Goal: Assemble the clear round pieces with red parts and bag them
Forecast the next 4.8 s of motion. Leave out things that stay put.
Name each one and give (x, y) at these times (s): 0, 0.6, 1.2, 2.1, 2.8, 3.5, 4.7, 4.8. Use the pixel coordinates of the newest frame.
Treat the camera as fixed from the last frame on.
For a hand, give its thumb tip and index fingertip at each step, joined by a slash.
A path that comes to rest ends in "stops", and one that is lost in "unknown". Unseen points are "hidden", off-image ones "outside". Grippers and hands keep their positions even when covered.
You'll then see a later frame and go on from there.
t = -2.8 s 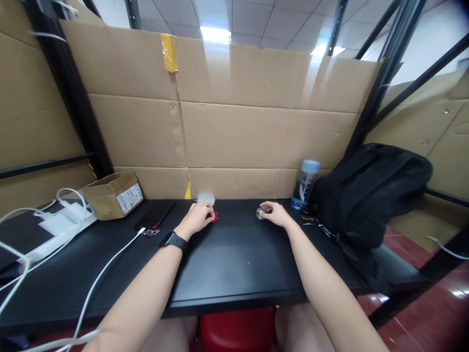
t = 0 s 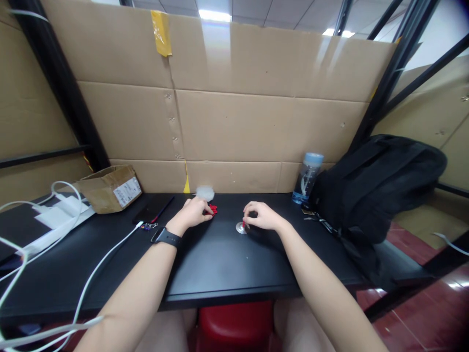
clear round disc: (241, 228) (242, 228) (242, 228) (242, 228) (242, 228) (242, 228) (237, 211) (237, 211)
clear round disc: hidden (260, 207) (261, 207) (234, 205) (236, 206) (235, 208) stops
small red part: (244, 225) (244, 226) (244, 226) (244, 226) (244, 226) (244, 226) (241, 208) (241, 208)
small red part: hidden hidden (215, 207) (232, 204) (235, 206) (234, 209) stops
left hand: (213, 217)/(213, 216) (210, 219)/(213, 218) (214, 205)/(214, 209) (231, 203)/(230, 199) (231, 205)/(232, 198) (238, 215)/(236, 198) (233, 209)/(234, 209) (233, 209)/(234, 210)
right hand: (247, 218)/(247, 221) (261, 211)/(259, 205) (261, 211)/(261, 204) (234, 214)/(240, 198) (240, 201)/(237, 210) (238, 208)/(237, 213) (236, 210)/(240, 211) (236, 209)/(241, 210)

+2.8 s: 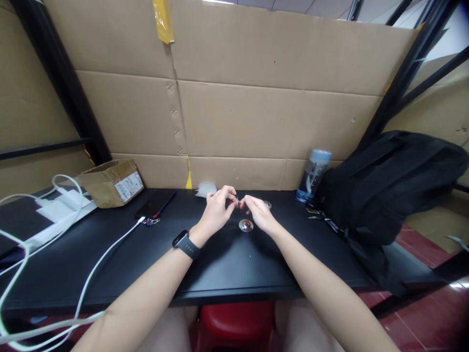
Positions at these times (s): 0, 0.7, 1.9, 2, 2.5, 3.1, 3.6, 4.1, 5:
clear round disc: (245, 226) (245, 226) (241, 209) (241, 208) (240, 208) (246, 204) (252, 201) (263, 199) (266, 224)
clear round disc: (240, 203) (239, 205) (239, 207) (238, 207) (238, 208) (244, 204) (250, 201) (261, 199) (265, 225)
small red part: (248, 224) (248, 224) (245, 206) (245, 205) (244, 207) (251, 203) (257, 199) (268, 197) (267, 222)
small red part: (239, 203) (238, 206) (233, 205) (234, 206) (235, 208) (240, 204) (245, 200) (258, 198) hidden
small clear plastic bag: hidden hidden hidden hidden hidden (206, 190) (202, 188) (244, 218) (254, 223)
left hand: (235, 202)/(236, 195) (241, 212)/(240, 195) (237, 206)/(237, 206) (237, 206)/(237, 207) (236, 207)/(237, 209) (201, 193)/(204, 189) (203, 185)/(203, 186) (244, 216)/(247, 216) (248, 230)/(251, 221)
right hand: (244, 198)/(241, 207) (242, 205)/(241, 211) (240, 207)/(244, 208) (240, 206)/(244, 208) (240, 206)/(239, 199) (244, 210)/(244, 197) (252, 207)/(249, 194) (263, 204)/(258, 192) (272, 236)/(269, 230)

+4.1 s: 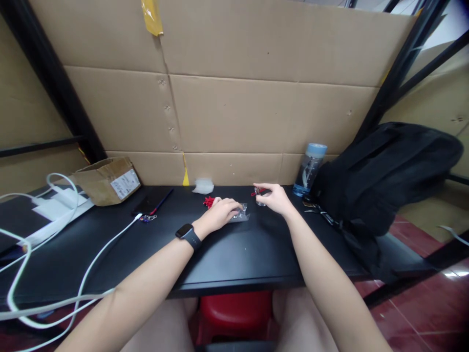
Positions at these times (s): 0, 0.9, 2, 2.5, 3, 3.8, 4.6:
clear round disc: (257, 194) (261, 218) (248, 214) (239, 207) (238, 203) (238, 201) (238, 206)
clear round disc: (256, 194) (259, 219) (248, 215) (238, 208) (238, 204) (238, 202) (238, 207)
small red part: (262, 192) (261, 216) (252, 212) hidden hidden hidden hidden
small clear plastic bag: (239, 213) (248, 218) (244, 213) (238, 213) (238, 210) stops
left hand: (238, 211)/(242, 211) (243, 224)/(247, 216) (247, 239)/(254, 227) (239, 236)/(246, 226) (236, 228)/(237, 210) (240, 222)/(235, 212) (231, 206)/(232, 204)
right hand: (258, 199)/(253, 187) (266, 230)/(263, 224) (255, 218)/(252, 216) (241, 208)/(241, 204) (245, 225)/(243, 212) (247, 222)/(242, 210) (248, 205)/(241, 204)

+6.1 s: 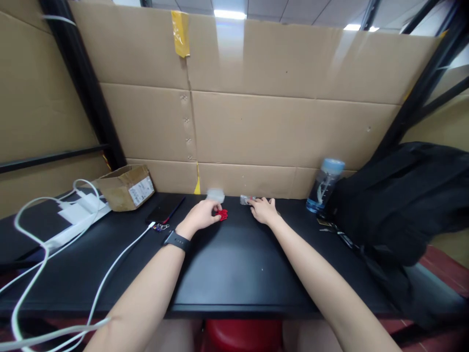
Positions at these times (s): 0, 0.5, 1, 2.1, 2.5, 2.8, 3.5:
clear round disc: hidden (272, 213) (272, 214) (273, 208) (247, 211) stops
small red part: hidden hidden (223, 215) (235, 212) (242, 211) stops
left hand: (219, 217)/(221, 213) (220, 222)/(222, 223) (220, 221)/(221, 223) (235, 212)/(235, 213) (243, 213)/(239, 203) (245, 214)/(240, 204) (248, 212)/(246, 209)
right hand: (251, 209)/(247, 203) (271, 218)/(267, 210) (274, 217)/(272, 210) (272, 214)/(273, 205) (249, 219)/(250, 205) (246, 223)/(247, 207) (244, 221)/(249, 206)

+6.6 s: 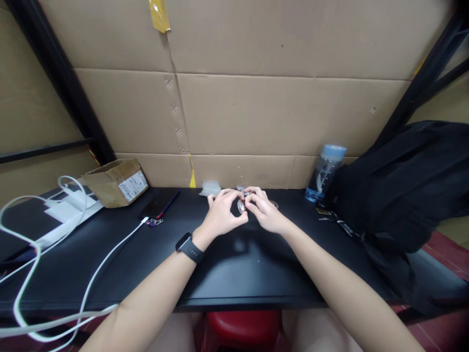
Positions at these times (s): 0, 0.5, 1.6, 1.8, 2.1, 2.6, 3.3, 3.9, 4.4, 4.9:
clear round disc: (241, 205) (241, 209) (246, 218) stops
clear round disc: hidden hidden (273, 205) (273, 205) (271, 205) (270, 205) (239, 200) (242, 202) (243, 207) (236, 211)
small red part: (244, 205) (244, 207) (248, 213) (248, 216) stops
small red part: hidden hidden hidden hidden (222, 206) (231, 202) (236, 199) (240, 202) (242, 206) (232, 210)
left hand: (245, 213)/(244, 201) (245, 212)/(246, 205) (222, 202)/(225, 202) (218, 213)/(221, 210) (222, 212)/(222, 213) (230, 203)/(230, 203) (239, 201)/(239, 201) (239, 201)/(239, 202) (244, 209)/(243, 205) (234, 209)/(235, 213)
right hand: (248, 203)/(246, 207) (248, 203)/(247, 206) (246, 225)/(245, 211) (248, 226)/(244, 211) (266, 212)/(265, 201) (272, 209)/(269, 204) (241, 209)/(242, 196) (244, 201)/(243, 206) (244, 204)/(244, 209) (248, 220)/(247, 221)

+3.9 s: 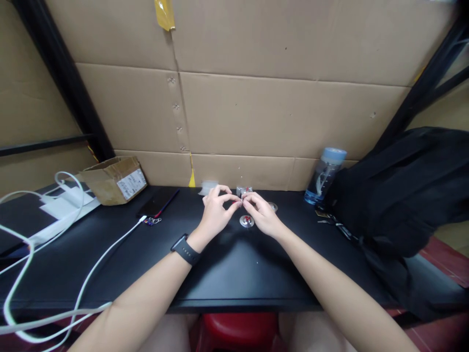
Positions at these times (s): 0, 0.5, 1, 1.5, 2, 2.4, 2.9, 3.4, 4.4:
clear round disc: (246, 221) (246, 221) (245, 222) (242, 206) (243, 207) (246, 204) (251, 202) (262, 193) (265, 222)
clear round disc: (243, 202) (243, 208) (236, 212) (240, 206) (241, 207) (245, 204) (249, 202) (261, 193) (264, 223)
small red part: (248, 219) (248, 219) (248, 218) (247, 206) (247, 206) (251, 204) (256, 202) (267, 194) (266, 216)
small red part: (240, 202) (242, 207) (232, 210) (235, 206) (237, 207) (240, 205) (244, 203) (256, 193) hidden
small clear plastic bag: hidden hidden hidden hidden hidden hidden (207, 191) (234, 194) (250, 216)
left hand: (239, 201)/(239, 202) (244, 210)/(243, 206) (233, 210)/(234, 213) (238, 207)/(239, 209) (239, 208)/(239, 208) (223, 199)/(224, 196) (200, 201)/(207, 198) (231, 204)/(236, 200) (254, 242)/(260, 229)
right hand: (244, 202)/(243, 207) (244, 205)/(244, 210) (248, 221)/(246, 222) (242, 208)/(243, 208) (244, 207)/(240, 198) (245, 211)/(245, 198) (250, 208)/(249, 196) (260, 197)/(261, 186) (266, 231)/(264, 220)

